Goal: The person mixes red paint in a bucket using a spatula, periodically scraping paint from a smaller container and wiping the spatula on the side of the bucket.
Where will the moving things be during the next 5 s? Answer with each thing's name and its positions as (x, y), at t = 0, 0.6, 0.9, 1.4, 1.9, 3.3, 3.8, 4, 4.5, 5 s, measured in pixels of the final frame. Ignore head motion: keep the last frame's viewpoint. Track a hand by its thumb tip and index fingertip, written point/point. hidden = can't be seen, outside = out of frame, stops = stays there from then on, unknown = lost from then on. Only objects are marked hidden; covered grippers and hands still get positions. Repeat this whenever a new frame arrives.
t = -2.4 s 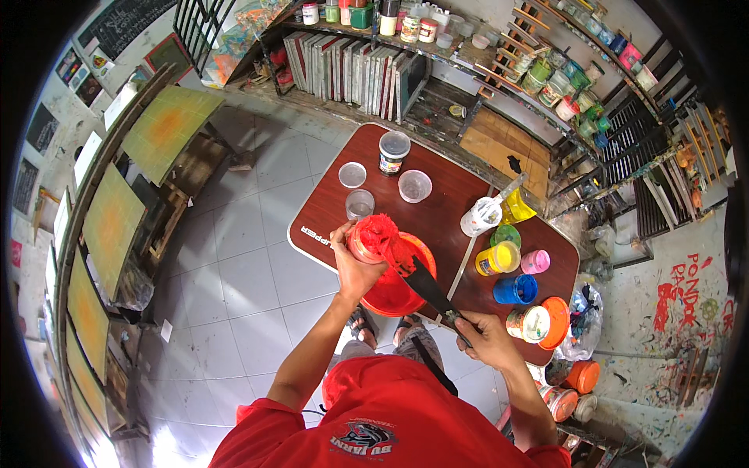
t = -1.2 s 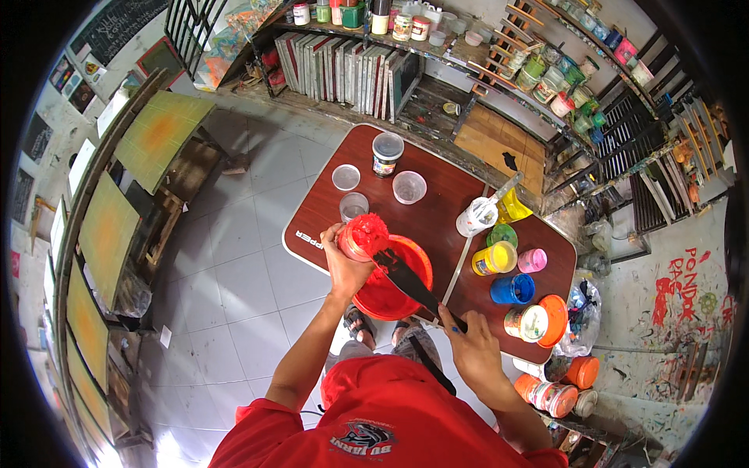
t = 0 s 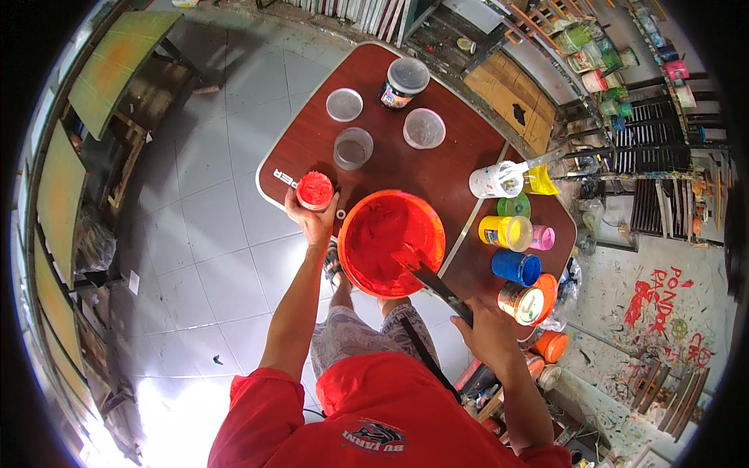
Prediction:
black-handled paint spatula: (435, 284) (416, 281) (396, 282) (398, 276) (405, 265) (412, 272) (428, 275) (430, 279) (436, 274) (463, 273)
small clear jar of red paint: (315, 192) (318, 191) (318, 191) (318, 191) (318, 191) (318, 191) (315, 191) (315, 190) (306, 209) (379, 219)
left hand: (338, 197)/(288, 192) (387, 285)/(363, 239) (391, 283)/(371, 240) (389, 282)/(360, 239) (386, 279)/(356, 242) (375, 277)/(328, 230) (337, 207)/(278, 182) (337, 199)/(275, 178) (329, 220)/(261, 193) (390, 236)/(346, 187)
right hand: (455, 319)/(468, 304) (431, 285)/(442, 288) (406, 294)/(417, 289) (413, 295)/(420, 292) (424, 282)/(430, 268) (425, 306)/(442, 306) (437, 311)/(445, 304) (437, 316)/(447, 311) (444, 309)/(459, 304) (474, 312)/(492, 304)

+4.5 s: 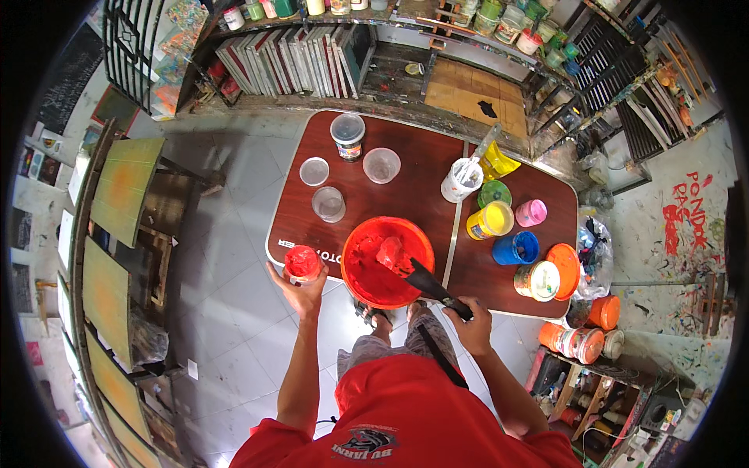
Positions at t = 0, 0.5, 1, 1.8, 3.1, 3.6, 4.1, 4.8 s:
black-handled paint spatula: (427, 282) (434, 270) (421, 263) (426, 283) (423, 302) (432, 279) (416, 286) (405, 269)
small clear jar of red paint: (302, 263) (351, 251) (361, 248) (360, 255) (364, 256) (363, 257) (358, 251) (354, 251)
left hand: (325, 267)/(267, 262) (371, 263)/(320, 236) (382, 260)/(327, 231) (374, 271)/(330, 236) (385, 269)/(337, 239) (382, 273)/(337, 242) (381, 266)/(331, 235) (377, 266)/(326, 236)
right hand: (445, 310)/(458, 301) (458, 301)/(473, 288) (465, 294)/(465, 281) (494, 315)/(480, 293) (466, 330)/(463, 320) (487, 316)/(483, 293) (477, 332)/(457, 306) (457, 312)/(445, 293)

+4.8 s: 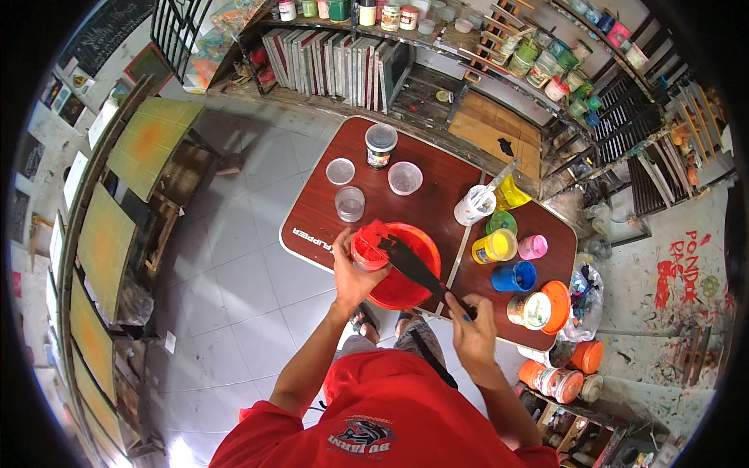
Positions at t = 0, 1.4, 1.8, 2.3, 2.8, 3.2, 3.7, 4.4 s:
black-handled paint spatula: (417, 270) (409, 290) (456, 281) (448, 290) (451, 298) (446, 292) (424, 271) (431, 259)
small clear jar of red paint: (370, 248) (363, 242) (327, 229) (312, 246) (323, 248) (330, 251) stops
left hand: (389, 266)/(347, 229) (378, 254)/(335, 221) (343, 234)/(312, 219) (334, 249)/(283, 240) (344, 251)/(301, 249) (353, 254)/(307, 254) (346, 289)/(336, 285) (350, 283)/(345, 283)
right hand: (457, 317)/(450, 297) (444, 329)/(438, 318) (488, 325)/(490, 311) (465, 332)/(480, 310) (475, 334)/(484, 314) (471, 323)/(477, 302) (446, 269)/(448, 270) (458, 274)/(457, 266)

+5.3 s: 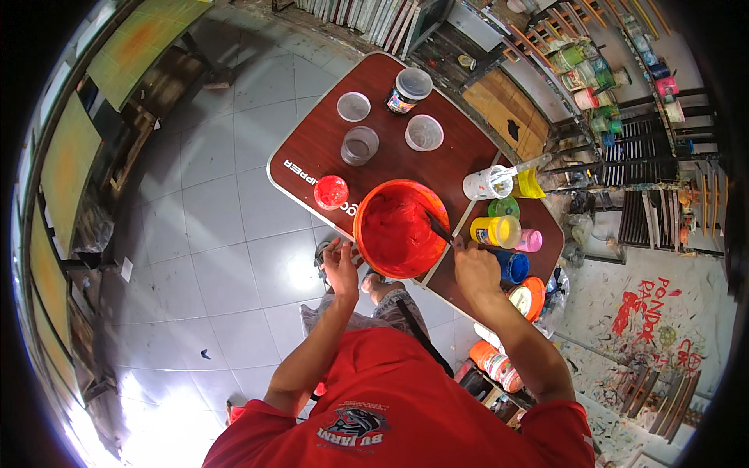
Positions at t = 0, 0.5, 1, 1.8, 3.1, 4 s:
black-handled paint spatula: (441, 230) (439, 231) (437, 236) (431, 221) (415, 229) (461, 251)
left hand: (346, 242)/(340, 237) (352, 245)/(343, 238) (352, 244)/(345, 236) (354, 242)/(348, 236) (351, 243)/(347, 237) (323, 248)/(323, 243)
right hand: (462, 255)/(463, 243) (453, 250)/(455, 246) (456, 251)/(457, 247) (456, 252)/(452, 232) (431, 250)/(435, 239) (467, 305)/(470, 286)

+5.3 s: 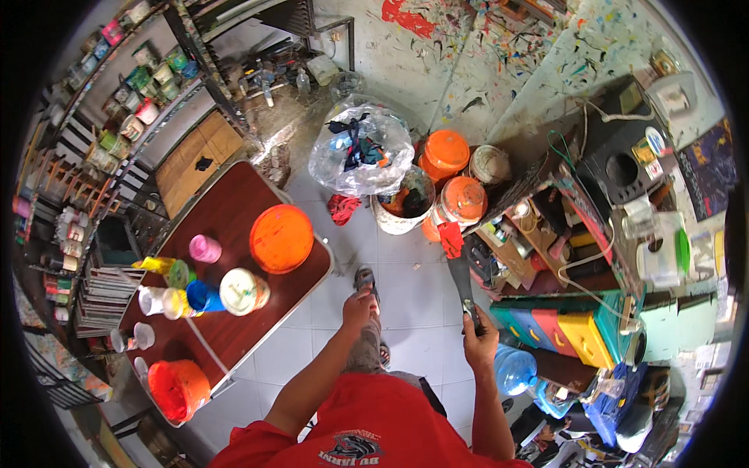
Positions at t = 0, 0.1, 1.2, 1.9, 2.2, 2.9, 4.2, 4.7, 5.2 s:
black-handled paint spatula: (460, 274) (460, 254) (424, 214) (425, 218) (424, 217) (434, 198) (163, 380) (163, 387) (170, 375)
left hand: (371, 294)/(370, 293) (381, 270)/(378, 270) (398, 219)/(399, 220) (410, 212)/(411, 215) (414, 212)/(414, 215) (405, 211)/(401, 214) (308, 440)/(310, 442) (230, 425)/(232, 423) (204, 409)/(205, 404)
right hand: (464, 317)/(469, 306) (467, 294)/(473, 284) (437, 223)/(441, 224) (433, 226)/(435, 226) (433, 224)/(436, 224) (449, 213)/(454, 211) (185, 381)/(177, 368) (171, 380)/(165, 377) (178, 377)/(173, 372)

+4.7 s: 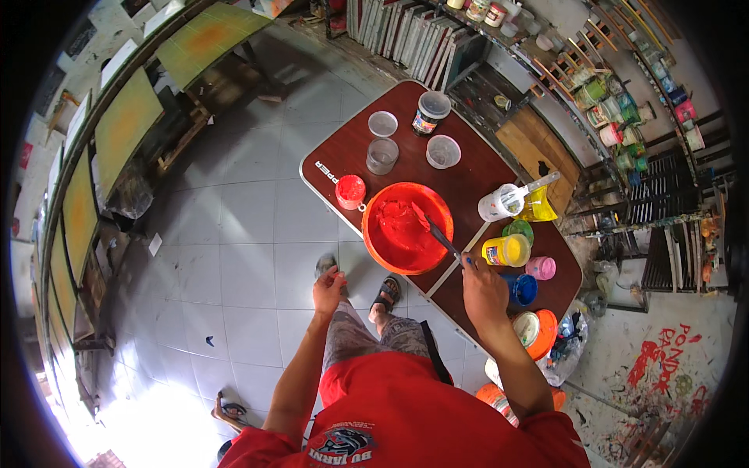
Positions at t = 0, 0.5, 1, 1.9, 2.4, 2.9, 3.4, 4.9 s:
black-handled paint spatula: (441, 238) (442, 233) (438, 228) (431, 214) (426, 221) (419, 227) (420, 227) (417, 216)
left hand: (340, 274)/(335, 268) (365, 245)/(367, 242) (366, 240)/(374, 241) (359, 227)/(372, 226) (351, 226)/(371, 228) (349, 224)/(368, 226) (352, 227)/(368, 227) (356, 234)/(361, 227)
right hand: (468, 271)/(468, 258) (453, 260)/(457, 252) (447, 253)/(451, 245) (451, 225)/(449, 214) (446, 235)/(447, 224) (433, 244)/(438, 236) (434, 247)/(439, 240) (442, 222)/(437, 215)

